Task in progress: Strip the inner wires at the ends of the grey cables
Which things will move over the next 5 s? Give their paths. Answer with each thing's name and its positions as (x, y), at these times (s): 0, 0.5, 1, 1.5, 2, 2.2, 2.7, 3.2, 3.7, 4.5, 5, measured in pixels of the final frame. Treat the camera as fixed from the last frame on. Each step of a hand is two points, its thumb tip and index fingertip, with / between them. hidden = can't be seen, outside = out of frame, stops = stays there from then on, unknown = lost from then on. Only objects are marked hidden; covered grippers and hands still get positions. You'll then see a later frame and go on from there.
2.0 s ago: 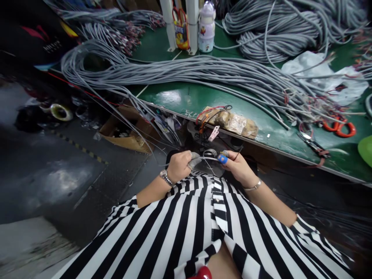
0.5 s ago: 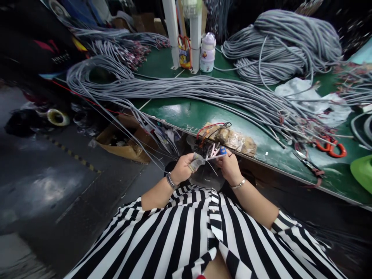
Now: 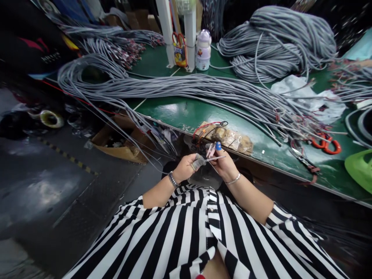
grey cable with exposed coloured wires: (203, 161) (197, 182) (197, 172) (203, 163) (196, 180) (190, 182) (192, 179) (193, 182) (193, 182) (194, 183) (193, 179)
left hand: (205, 161)/(202, 166) (196, 182)/(195, 186) (196, 175)/(196, 176) (203, 164)/(201, 167) (197, 183)/(194, 184) (191, 186)/(189, 187) (197, 180)/(195, 179) (197, 183)/(193, 185) (195, 182)/(192, 184) (198, 185)/(195, 186) (197, 182)/(194, 182)
right hand: (218, 142)/(211, 151) (224, 149)/(214, 157) (218, 146)/(212, 155) (219, 141)/(211, 151) (222, 150)/(213, 158) (212, 169)/(209, 169) (212, 176)/(212, 179) (215, 177)/(221, 179) (212, 177)/(219, 178) (207, 178)/(218, 182) (205, 178)/(211, 184)

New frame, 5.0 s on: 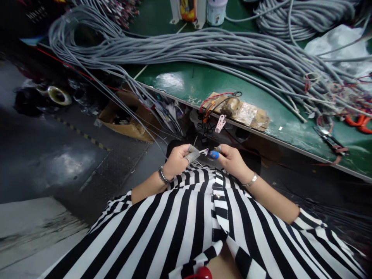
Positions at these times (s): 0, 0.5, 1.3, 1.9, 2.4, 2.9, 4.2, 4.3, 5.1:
grey cable with exposed coloured wires: (198, 153) (201, 156) (202, 154) (200, 154) (202, 160) (203, 154) (201, 146) (202, 149) (205, 153)
small black snips: (331, 142) (331, 142) (331, 142) (331, 142) (331, 142) (331, 142) (307, 141) (263, 145) (219, 150)
left hand: (202, 156)/(199, 157) (204, 158)/(201, 158) (205, 154)/(200, 157) (204, 153)/(201, 155) (203, 163)/(203, 160) (204, 156)/(203, 155) (202, 147)/(201, 150) (203, 149)/(202, 152) (207, 153)/(203, 157)
right hand: (211, 153)/(217, 160) (216, 156)/(217, 158) (210, 156)/(209, 141) (211, 160)/(212, 164) (220, 150)/(224, 154) (214, 159)/(220, 164) (303, 146)/(294, 144) (269, 149)/(262, 142) (225, 154)/(223, 153)

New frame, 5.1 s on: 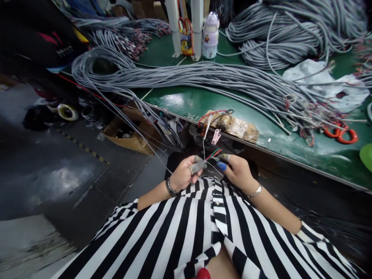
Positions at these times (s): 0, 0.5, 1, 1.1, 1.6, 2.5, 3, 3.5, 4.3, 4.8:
grey cable with exposed coloured wires: (203, 163) (205, 167) (202, 166) (200, 166) (197, 165) (198, 163) (200, 168) (201, 166) (195, 152) hidden
small black snips: (216, 160) (215, 159) (210, 159) (206, 159) (203, 158) (212, 161) (209, 167) (207, 166) (271, 129) (266, 129)
left hand: (205, 163)/(201, 167) (210, 168)/(205, 167) (204, 167)/(202, 168) (202, 169)/(201, 168) (197, 167)/(200, 164) (198, 162)/(196, 165) (203, 169)/(200, 170) (205, 168)/(201, 170) (198, 152)/(200, 146) (212, 106)/(215, 104)
right hand: (221, 163)/(219, 163) (210, 163)/(213, 161) (209, 164)/(209, 162) (207, 164)/(208, 161) (204, 163)/(203, 158) (215, 164)/(212, 158) (208, 171)/(210, 171) (209, 167)/(213, 172) (270, 131)/(275, 141) (268, 129)/(270, 138)

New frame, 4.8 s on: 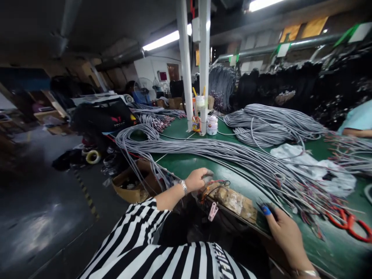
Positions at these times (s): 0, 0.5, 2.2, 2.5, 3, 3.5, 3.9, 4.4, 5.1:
grey cable with silver shielded end: hidden hidden (193, 256) (195, 247) (200, 253) (201, 255) (202, 259) (203, 254) (204, 252)
left hand: (210, 178)/(213, 176) (230, 173)/(230, 168) (183, 253)/(185, 251) (180, 251)/(182, 248) (198, 258)/(199, 259) (199, 259)/(196, 262) (199, 262)/(196, 266) (200, 258)/(206, 255) (201, 255)/(205, 253)
right hand: (264, 208)/(269, 218) (266, 207)/(265, 209) unknown

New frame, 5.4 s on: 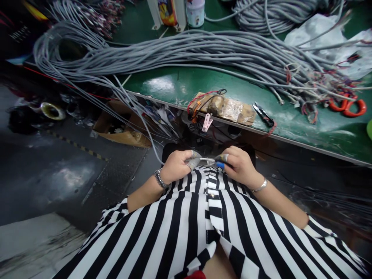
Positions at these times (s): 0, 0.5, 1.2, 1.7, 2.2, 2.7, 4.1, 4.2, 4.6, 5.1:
grey cable with silver shielded end: (201, 160) (198, 156) (202, 159) (204, 162) (205, 160) (205, 160) (211, 155) (211, 155) (210, 151) (212, 155)
left hand: (196, 160)/(200, 158) (197, 159)/(199, 157) (199, 162)/(203, 160) (200, 162)/(202, 161) (203, 164)/(206, 162) (201, 163)/(203, 163) (209, 157)/(209, 158) (208, 154)/(208, 157) (207, 153)/(204, 158) (210, 158)/(211, 159)
right hand: (218, 161)/(217, 162) (227, 155)/(226, 153) (220, 157)/(220, 159) (220, 162)/(223, 166) (221, 158)/(222, 161) (220, 157)/(224, 162) (228, 155)/(229, 157) (228, 157)/(228, 159) (228, 160)/(227, 163) (226, 152)/(226, 152)

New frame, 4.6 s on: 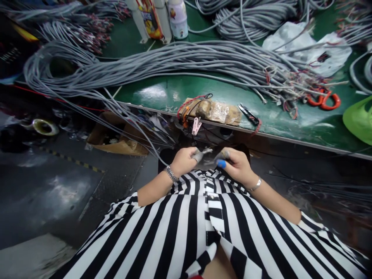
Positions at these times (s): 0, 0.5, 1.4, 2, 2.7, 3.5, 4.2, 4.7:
grey cable with silver shielded end: (202, 153) (203, 157) (209, 162) (208, 162) (207, 162) (207, 162) (209, 161) (206, 159)
left hand: (199, 155)/(197, 160) (202, 160)/(203, 161) (204, 164)/(207, 161) (202, 164)/(205, 162) (204, 164)/(203, 164) (205, 165)/(203, 165) (207, 166)/(204, 167) (202, 163)/(204, 163)
right hand: (218, 161)/(218, 163) (215, 152)/(217, 153) (234, 158)/(240, 159) (227, 158)/(236, 164) (225, 163)/(228, 163) (227, 162)/(227, 162) (223, 153)/(224, 154) (221, 159)/(223, 159)

